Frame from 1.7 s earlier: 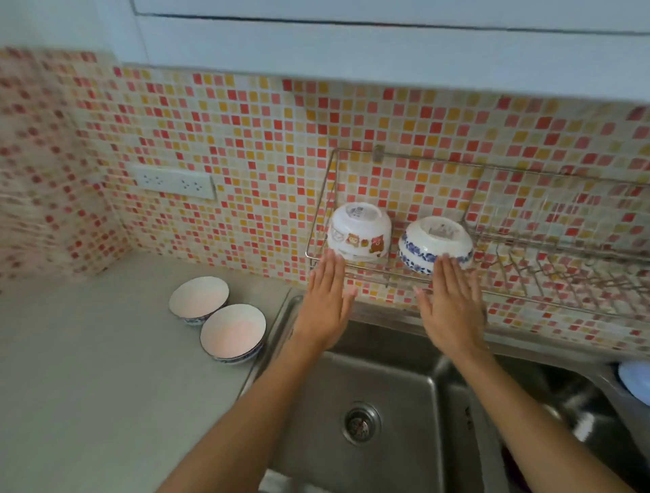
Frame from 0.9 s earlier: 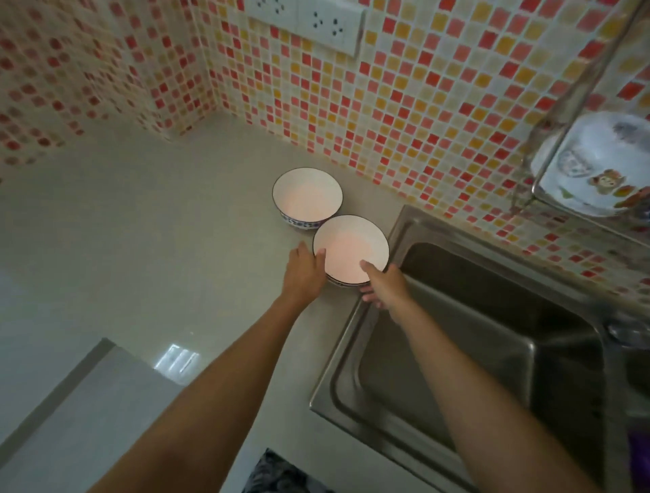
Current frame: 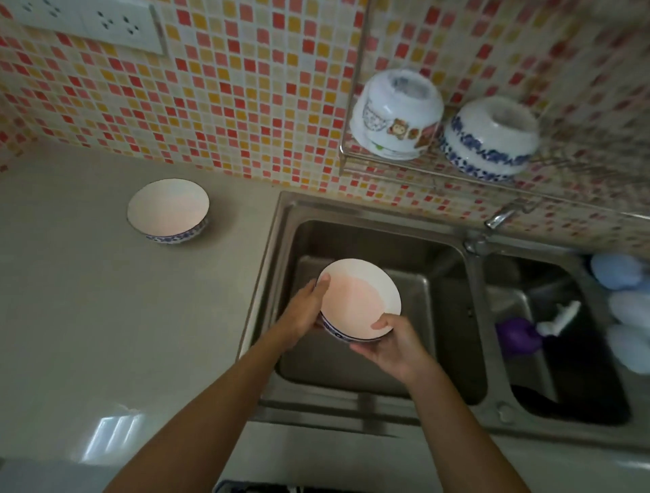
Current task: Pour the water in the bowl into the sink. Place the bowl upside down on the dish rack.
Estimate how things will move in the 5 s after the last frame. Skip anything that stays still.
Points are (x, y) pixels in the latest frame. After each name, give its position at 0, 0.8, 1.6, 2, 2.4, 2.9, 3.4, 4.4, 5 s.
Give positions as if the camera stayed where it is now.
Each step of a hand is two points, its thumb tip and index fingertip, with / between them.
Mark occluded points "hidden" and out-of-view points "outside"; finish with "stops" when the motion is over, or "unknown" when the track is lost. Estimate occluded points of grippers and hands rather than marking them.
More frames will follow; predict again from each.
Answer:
white bowl with dark blue geometric band: (359, 301) (439, 354) (432, 348) (430, 347) (442, 329) (508, 247) (522, 106) (398, 107) (398, 112)
left hand: (327, 274)/(332, 279) (355, 365)/(336, 347) (356, 364)/(334, 344) (353, 364)/(334, 341) (359, 351)/(341, 323) (395, 174)/(386, 127) (385, 167)/(373, 123) (383, 169)/(371, 122) (430, 165)/(401, 110)
right hand: (371, 327)/(362, 313) (452, 378)/(447, 347) (442, 377)/(455, 334) (439, 376)/(455, 340) (446, 357)/(441, 333) (535, 292)/(515, 251) (552, 125)/(542, 118) (409, 145)/(431, 70) (451, 139)/(483, 91)

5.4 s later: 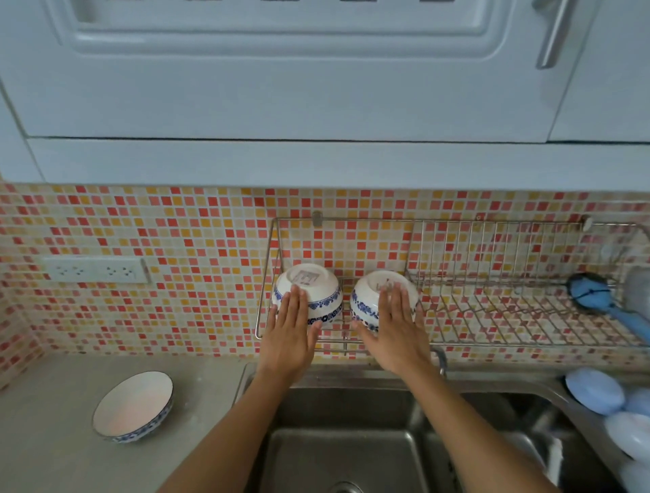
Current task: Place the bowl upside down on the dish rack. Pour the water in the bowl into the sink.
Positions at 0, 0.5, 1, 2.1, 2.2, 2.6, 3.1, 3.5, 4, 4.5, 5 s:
white bowl with blue floral pattern: (134, 407) (134, 407) (134, 407) (155, 441) (172, 445) (278, 456) (368, 485) outside outside outside outside
left hand: (319, 321)/(302, 290) (315, 344)/(294, 310) (152, 404)/(142, 381) (111, 422)/(129, 424) (127, 424)/(146, 425) (239, 416)/(255, 418) (323, 431)/(328, 427) outside outside stops
right hand: (356, 319)/(387, 285) (360, 326)/(375, 304) (233, 411)/(233, 390) (170, 463)/(179, 442) (183, 466)/(197, 447) (285, 470)/(290, 455) outside/(379, 491) outside outside outside outside

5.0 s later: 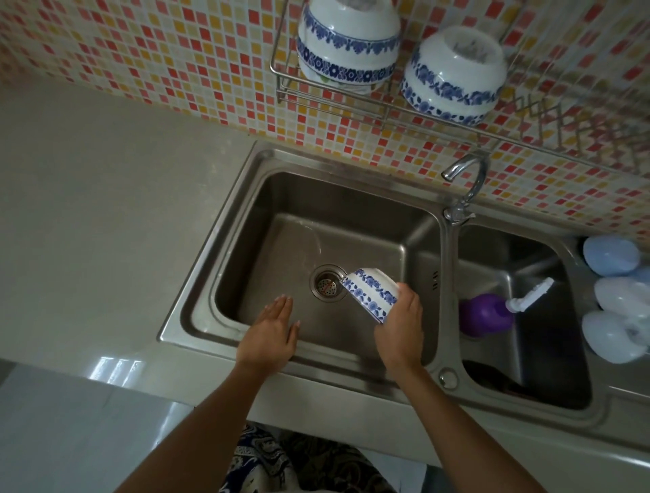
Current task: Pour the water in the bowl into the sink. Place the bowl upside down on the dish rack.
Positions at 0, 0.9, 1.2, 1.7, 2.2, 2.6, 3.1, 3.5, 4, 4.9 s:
white bowl with blue floral pattern: (373, 294) (465, 151) (532, 41) outside outside (502, 22) (464, 43) (470, 40) (466, 46) (466, 46)
left hand: (299, 319)/(289, 294) (380, 85)/(375, 18) (377, 78)/(355, 28) (374, 82)/(356, 27) (378, 77)/(358, 27) (376, 78)/(358, 24) (374, 79)/(358, 28) (381, 64)/outside (368, 48)/outside (368, 51)/(364, 2)
right hand: (379, 325)/(399, 287) (489, 207)/(470, 166) (574, 79)/(539, 68) (581, 21)/(591, 18) (536, 37)/outside (476, 85)/outside (456, 103)/(484, 13) (435, 91)/(479, 23) (438, 93)/(472, 31) (452, 72)/(495, 24)

